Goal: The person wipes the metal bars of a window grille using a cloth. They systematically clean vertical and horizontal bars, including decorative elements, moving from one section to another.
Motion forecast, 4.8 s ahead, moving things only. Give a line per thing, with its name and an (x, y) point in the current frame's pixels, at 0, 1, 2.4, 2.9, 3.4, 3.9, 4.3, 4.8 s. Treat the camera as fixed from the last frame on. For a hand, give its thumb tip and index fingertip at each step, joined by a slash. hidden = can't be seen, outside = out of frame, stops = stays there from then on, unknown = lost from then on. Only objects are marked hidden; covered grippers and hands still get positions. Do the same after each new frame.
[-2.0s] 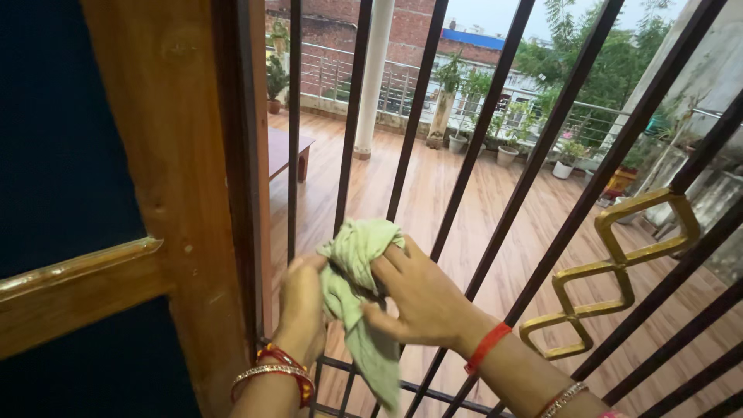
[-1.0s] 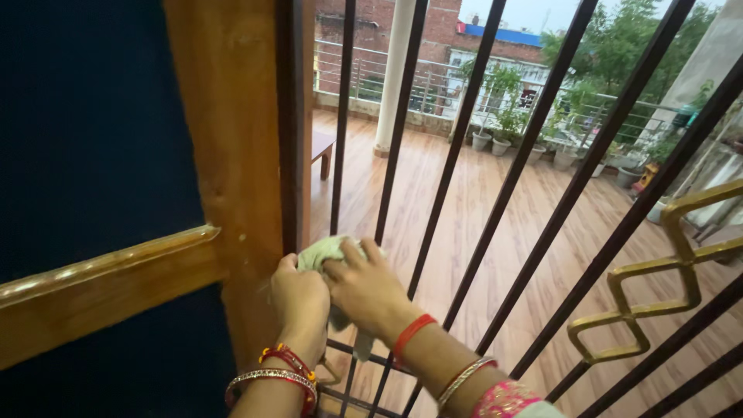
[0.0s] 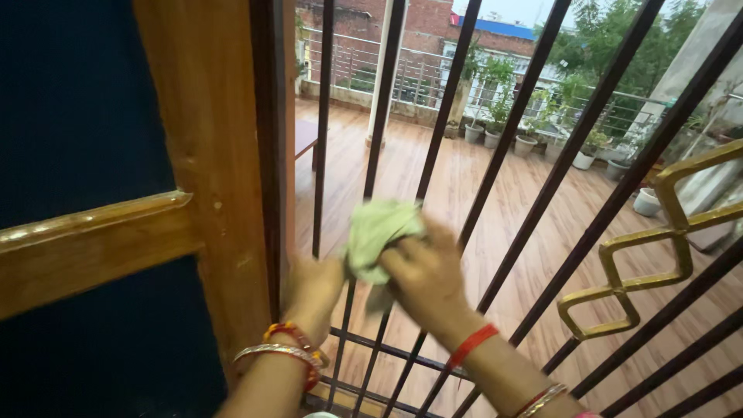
light green cloth: (378, 238) (454, 220) (513, 147) (513, 119) (498, 105) (492, 103) (485, 111) (496, 90)
left hand: (340, 257)/(333, 260) (397, 225)/(401, 225) (452, 132)/(430, 144) (450, 114)/(432, 125) (433, 98)/(415, 108) (434, 96)/(414, 105) (427, 96)/(411, 98) (431, 121)/(394, 91)
right hand: (382, 265)/(381, 255) (446, 263)/(453, 240) (511, 169)/(536, 134) (512, 133)/(538, 112) (502, 115)/(523, 92) (494, 118)/(514, 96) (498, 141)/(505, 124) (494, 127)/(523, 90)

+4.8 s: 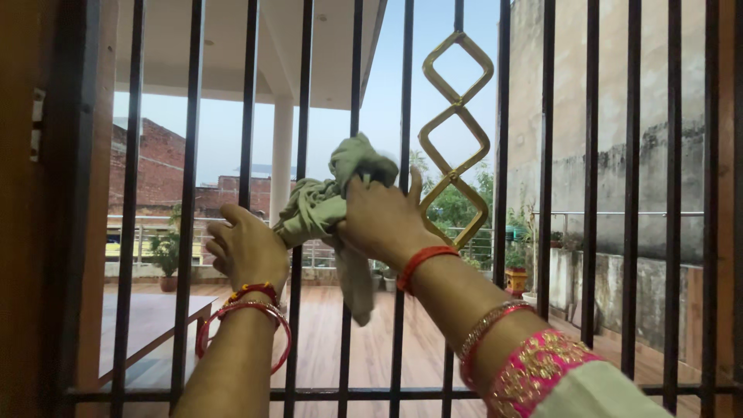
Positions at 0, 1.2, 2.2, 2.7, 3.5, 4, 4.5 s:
light green cloth: (333, 200) (430, 183) (453, 177) (455, 182) (459, 179) (467, 180) (462, 186)
left hand: (277, 244)/(229, 216) (404, 191)/(413, 185) (425, 146)/(433, 113) (423, 156)/(430, 125) (425, 155)/(428, 128) (435, 154)/(440, 136) (432, 158)/(435, 143)
right hand: (336, 230)/(356, 195) (454, 203)/(442, 175) (453, 186)/(446, 174) (468, 186)/(450, 163) (476, 183)/(461, 160) (484, 185)/(466, 156) (479, 186)/(463, 160)

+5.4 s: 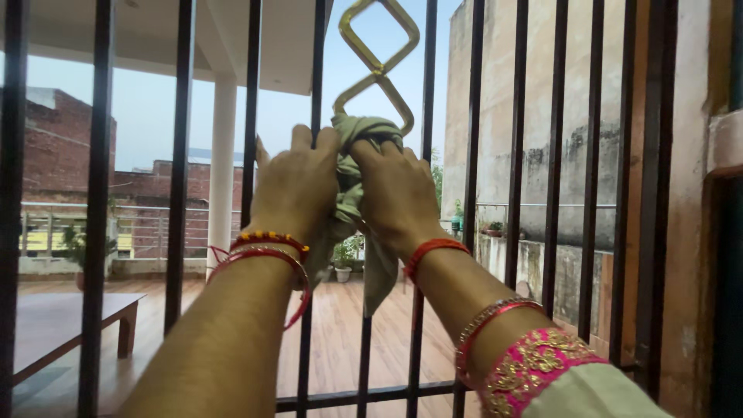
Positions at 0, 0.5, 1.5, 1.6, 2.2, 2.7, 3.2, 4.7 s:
light green cloth: (354, 180) (388, 173) (378, 210) (375, 216) (376, 232) (453, 152) (442, 202) (493, 181)
left hand: (319, 160)/(325, 145) (349, 177)/(342, 172) (336, 203)/(348, 166) (332, 200)/(348, 165) (339, 201)/(348, 176) (412, 195)/(415, 127) (433, 232)/(409, 146) (464, 185)/(456, 155)
right hand: (373, 192)/(356, 159) (414, 172)/(400, 145) (405, 232)/(394, 222) (403, 239)/(389, 227) (399, 234)/(374, 205) (471, 165)/(471, 146) (452, 219)/(453, 201) (477, 185)/(506, 192)

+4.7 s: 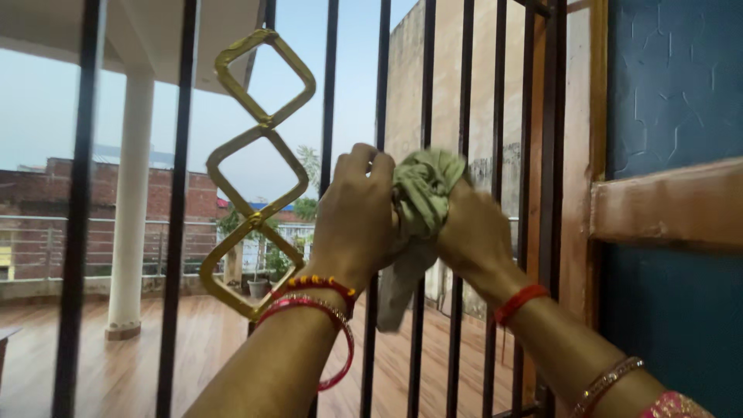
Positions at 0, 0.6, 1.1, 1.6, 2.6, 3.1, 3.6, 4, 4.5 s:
light green cloth: (421, 203) (431, 220) (434, 217) (485, 165) (508, 177) (507, 199) (505, 180) (501, 204) (496, 215)
left hand: (393, 207)/(385, 177) (395, 191)/(396, 186) (405, 203)/(403, 216) (441, 165)/(427, 155) (465, 174)/(445, 184) (459, 188)/(438, 183) (465, 198)/(424, 177) (461, 214)/(432, 171) (470, 232)/(465, 233)
right hand: (406, 206)/(434, 212) (422, 245)/(429, 218) (430, 252)/(438, 234) (482, 175)/(493, 152) (508, 182)/(523, 174) (501, 215)/(525, 215) (509, 191)/(518, 176) (502, 213)/(518, 194) (509, 233)/(536, 207)

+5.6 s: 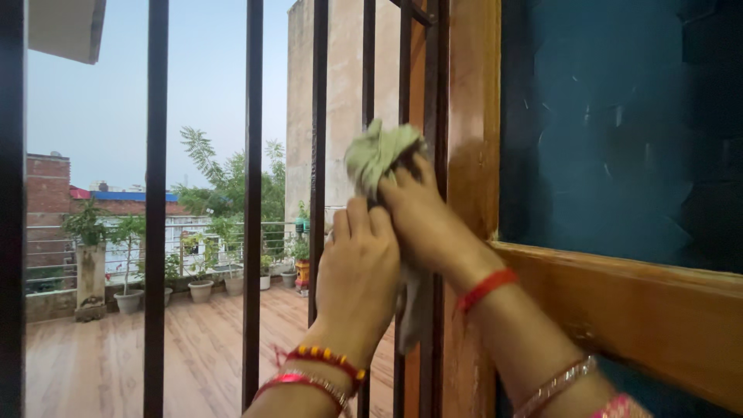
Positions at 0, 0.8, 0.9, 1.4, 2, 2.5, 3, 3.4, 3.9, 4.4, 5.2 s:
light green cloth: (383, 168) (342, 149) (337, 152) (334, 244) (269, 134) (264, 159) (276, 199) (234, 101) (206, 182) (141, 57) (116, 148)
left hand: (380, 260)/(377, 225) (319, 219)/(285, 136) (305, 238)/(273, 141) (316, 287)/(282, 199) (222, 227)/(175, 181) (207, 215)/(191, 197) (214, 269)/(190, 250) (171, 205)/(114, 137) (149, 247)/(96, 150) (73, 178)/outside (115, 247)/(9, 178)
right hand: (383, 207)/(363, 173) (332, 184)/(333, 163) (321, 195)/(321, 177) (326, 253)/(327, 223) (249, 183)/(226, 110) (249, 185)/(219, 145) (254, 234)/(233, 192) (199, 126)/(204, 45) (187, 212)/(173, 162) (129, 108)/(109, 50) (65, 184)/(89, 170)

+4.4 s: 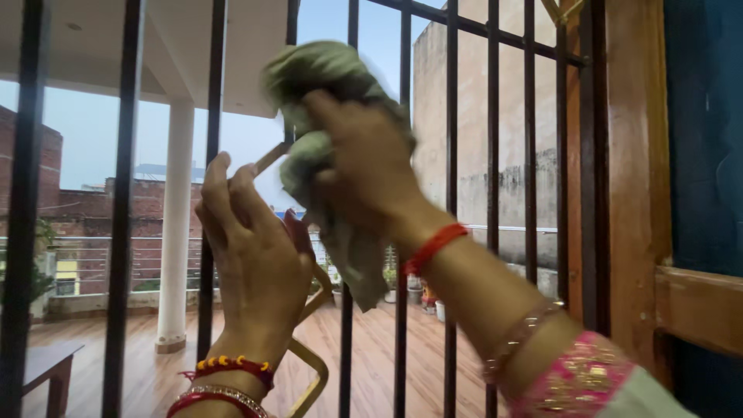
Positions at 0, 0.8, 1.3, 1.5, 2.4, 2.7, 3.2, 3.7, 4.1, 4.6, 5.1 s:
light green cloth: (331, 128) (310, 193) (306, 217) (306, 213) (264, 285) (264, 278) (299, 241) (291, 299) (291, 297) (271, 264) (237, 273)
left hand: (288, 216)/(250, 170) (306, 266)/(255, 217) (275, 271)/(254, 223) (273, 264)/(256, 230) (226, 315)/(211, 299) (218, 312)/(211, 286) (243, 276)/(241, 247) (238, 229)/(255, 226) (238, 225)/(244, 222) (235, 271)/(251, 267) (143, 300)/(162, 309)
right hand: (322, 165)/(313, 126) (282, 220)/(294, 210) (297, 228)/(294, 211) (289, 231)/(289, 225) (240, 310)/(251, 296) (249, 284)/(264, 261) (289, 256)/(292, 257) (286, 330)/(304, 307) (295, 318)/(298, 301) (271, 255)/(267, 236) (203, 317)/(209, 303)

